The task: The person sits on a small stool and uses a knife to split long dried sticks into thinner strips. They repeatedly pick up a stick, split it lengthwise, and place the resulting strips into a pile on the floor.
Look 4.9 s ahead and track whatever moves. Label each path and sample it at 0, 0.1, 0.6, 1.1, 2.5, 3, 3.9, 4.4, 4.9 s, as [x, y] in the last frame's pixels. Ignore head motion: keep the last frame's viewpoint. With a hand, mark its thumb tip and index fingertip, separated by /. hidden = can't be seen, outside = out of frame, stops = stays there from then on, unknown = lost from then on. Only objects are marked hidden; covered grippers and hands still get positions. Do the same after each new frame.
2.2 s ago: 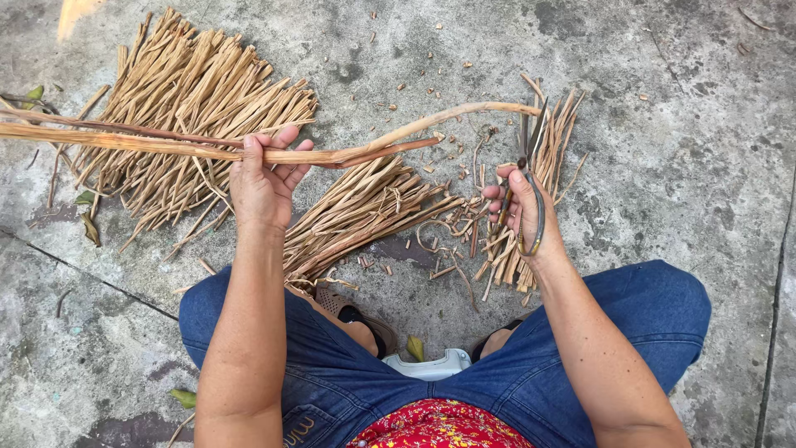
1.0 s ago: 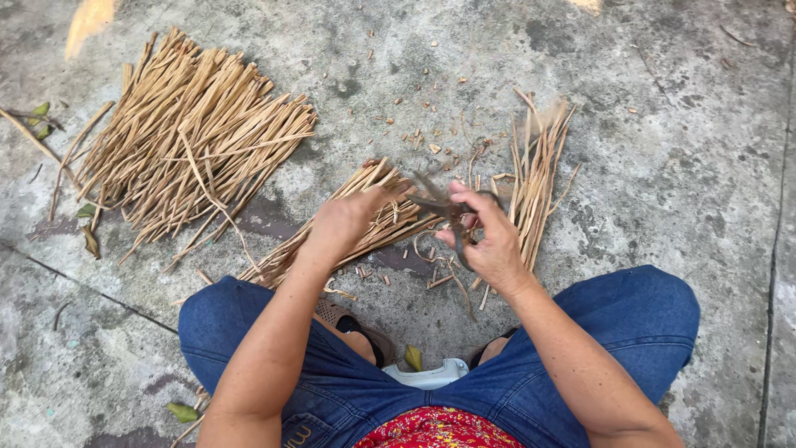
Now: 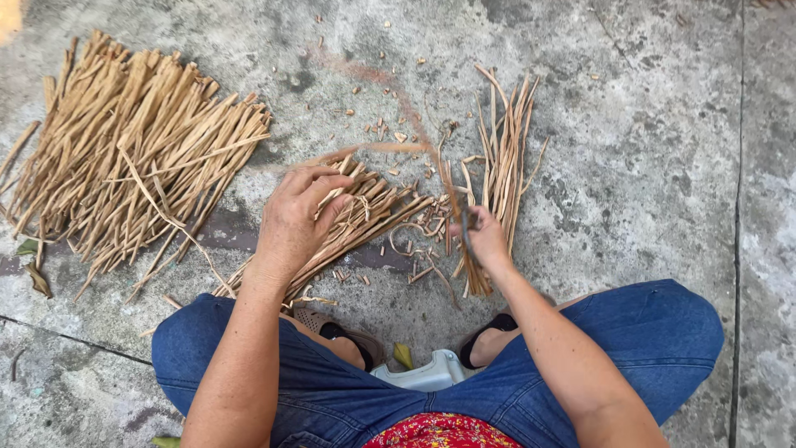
large metal scissors: [465, 224] [484, 212] [514, 221] [519, 167] [497, 207] [501, 174] [507, 169] [487, 187] [464, 198]
pair of dried stalks, tan and reddish: [420, 137] [465, 121] [512, 156] [504, 149] hidden hidden hidden hidden hidden
pair of long dried stalks: hidden hidden hidden hidden [350, 265] [366, 196] [396, 247] [336, 228] [333, 232]
left hand: [350, 201]/[346, 180] [349, 199]/[348, 182] [347, 206]/[344, 197] [346, 222]/[342, 214] [359, 260]/[353, 255] [370, 202]/[363, 210] [398, 254]/[411, 245] [351, 227]/[357, 218] [352, 234]/[350, 233]
right hand: [447, 226]/[455, 216] [466, 213]/[479, 204] [509, 217]/[514, 219] [503, 176]/[516, 167] [489, 230]/[496, 208] [487, 196]/[495, 176] [462, 200]/[476, 175] [459, 216]/[466, 182] [445, 232]/[452, 202]

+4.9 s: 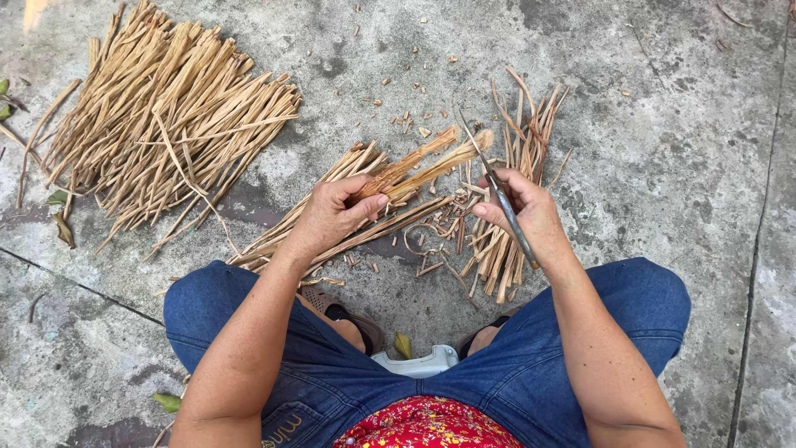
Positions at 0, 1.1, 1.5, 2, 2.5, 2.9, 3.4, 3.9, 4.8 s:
large metal scissors: [494, 180] [561, 147] [557, 157] [507, 219] [521, 173] [500, 191] [495, 188] [537, 174] [481, 193]
pair of long dried stalks: [367, 197] [421, 195] [352, 158] [292, 170] [348, 162] [384, 206] [388, 214] [340, 185] [309, 172]
left hand: [384, 200]/[381, 201] [439, 221]/[433, 198] [329, 137]/[350, 139] [207, 125]/[235, 113] [357, 163]/[368, 162] [391, 213]/[398, 209] [393, 227]/[395, 220] [345, 188]/[363, 199] [321, 173]/[337, 172]
right hand: [472, 210]/[480, 185] [509, 160]/[524, 145] [512, 175]/[529, 159] [485, 224]/[490, 223] [494, 199]/[508, 177] [477, 221]/[487, 184] [475, 219]/[483, 193] [513, 186]/[511, 179] [463, 207]/[459, 202]

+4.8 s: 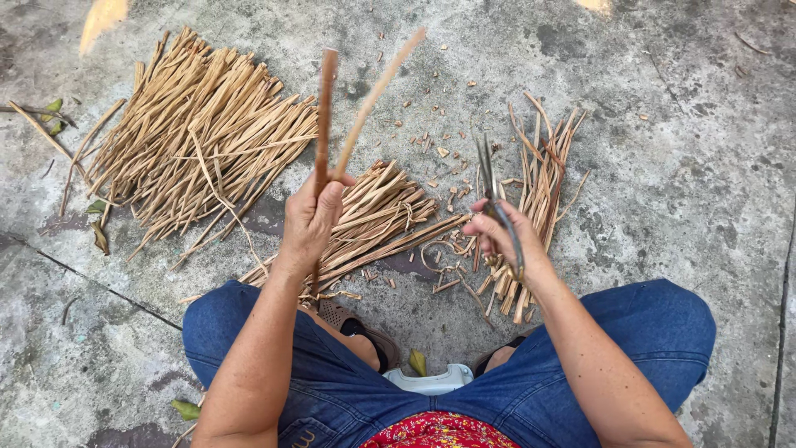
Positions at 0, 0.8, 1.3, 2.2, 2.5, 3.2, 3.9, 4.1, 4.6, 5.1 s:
large metal scissors: [493, 203] [457, 217] [554, 209] [515, 238] [544, 264] [546, 269] [565, 258] [563, 249] [566, 255] [614, 204]
pair of long dried stalks: [326, 180] [382, 142] [549, 172] [533, 205] [537, 217] [537, 219] [563, 210] [559, 202] [558, 207] hidden
left hand: [337, 181]/[352, 180] [299, 125]/[283, 102] [312, 137]/[302, 126] [377, 159]/[377, 151] [380, 165]/[380, 158] [387, 170]/[389, 164] [379, 168]/[380, 161] [378, 169]/[379, 162] [374, 170]/[375, 162] [376, 200]/[371, 194]
right hand: [474, 216]/[471, 211] [435, 224]/[443, 201] [535, 214]/[553, 211] [510, 246]/[511, 233] [531, 267]/[548, 263] [530, 268]/[543, 266] [546, 255]/[554, 251] [544, 252]/[550, 244] [546, 254]/[557, 249] [597, 195]/[602, 195]

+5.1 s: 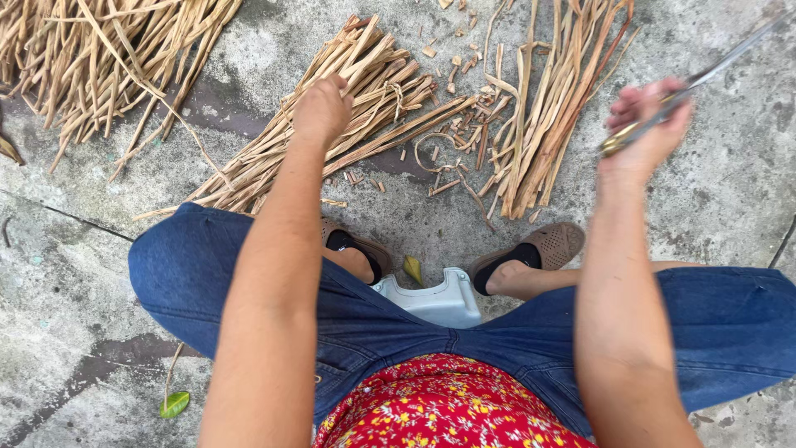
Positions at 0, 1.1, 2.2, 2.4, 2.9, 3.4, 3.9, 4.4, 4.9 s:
large metal scissors: [674, 100] [772, 71] [599, 80] [617, 99] [571, 113] [590, 91] [566, 127] [545, 113] [568, 97]
pair of tan dried stalks: [367, 147] [398, 128] [458, 183] [400, 160] [407, 184] [401, 172] [369, 155] [367, 151] [368, 147]
left hand: [347, 97]/[340, 88] [403, 131]/[394, 133] [442, 173]/[461, 147] [388, 150]/[410, 128] [405, 175]/[414, 169] [395, 160]/[408, 150] [384, 149]/[389, 125] [387, 144]/[388, 125] [382, 140]/[387, 112]
right hand: [652, 87]/[659, 85] [707, 87]/[737, 71] [526, 128]/[555, 66] [553, 151]/[594, 56] [534, 181]/[555, 92] [545, 141]/[560, 92] [528, 179]/[542, 98] [515, 165]/[522, 115] [525, 141]/[540, 108]

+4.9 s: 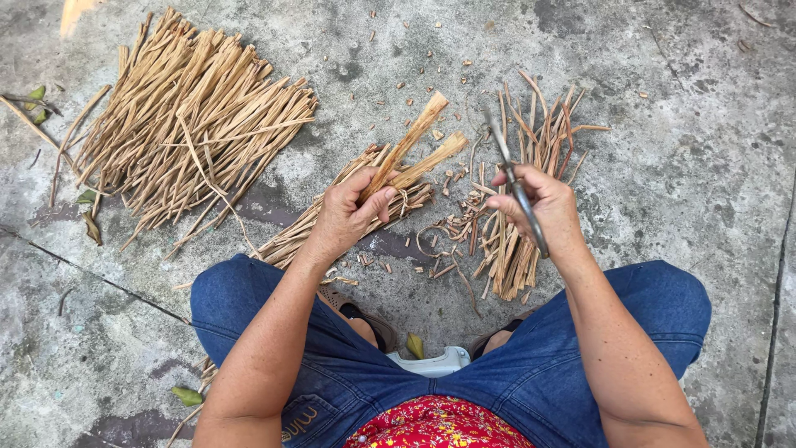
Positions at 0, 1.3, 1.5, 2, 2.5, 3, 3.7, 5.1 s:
large metal scissors: [511, 174] [604, 141] [544, 160] [467, 262] [478, 195] [565, 155] [559, 149] [533, 183]
pair of tan dried stalks: [383, 184] [430, 169] [333, 150] [276, 158] [362, 141] [406, 184] [399, 198] [528, 163]
left hand: [392, 194]/[396, 178] [413, 174]/[444, 174] [308, 137]/[322, 128] [249, 126]/[269, 113] [365, 155]/[379, 136] [392, 206]/[403, 197] [382, 216]/[390, 208] [350, 134]/[341, 110]
right hand: [488, 201]/[496, 182] [539, 161]/[566, 135] [500, 190]/[511, 168] [454, 274]/[456, 258] [463, 223]/[474, 184] [535, 177]/[549, 142] [535, 170]/[544, 146] [512, 188]/[528, 178]

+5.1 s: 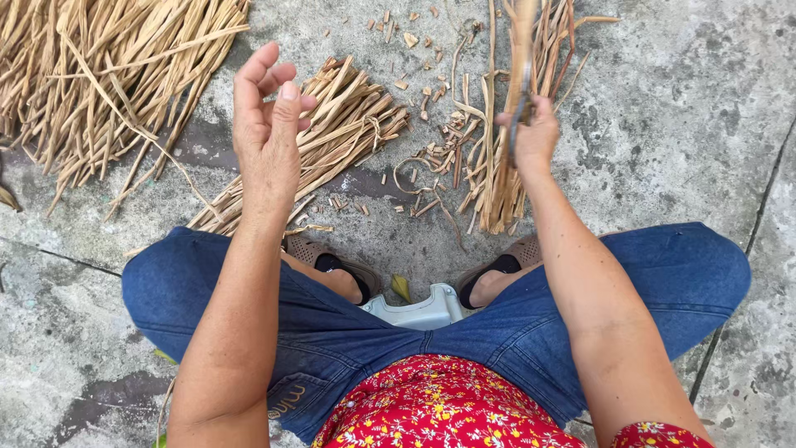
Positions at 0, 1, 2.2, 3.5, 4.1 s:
large metal scissors: [522, 109] [588, 75] [548, 116] [589, 60] [591, 75]
pair of tan dried stalks: [517, 87] [486, 87] hidden hidden hidden
pair of flat golden dried stalks: hidden hidden [337, 157] [395, 127] [440, 171]
left hand: [289, 86]/[271, 49] [344, 179]/[336, 170] [361, 167]/[346, 152] [395, 136]/[395, 134] [429, 184]/[439, 161]
right hand: [498, 118]/[517, 104] [559, 101]/[571, 85] [526, 135]/[535, 119] [541, 91]/[564, 52] [525, 120]/[552, 73]

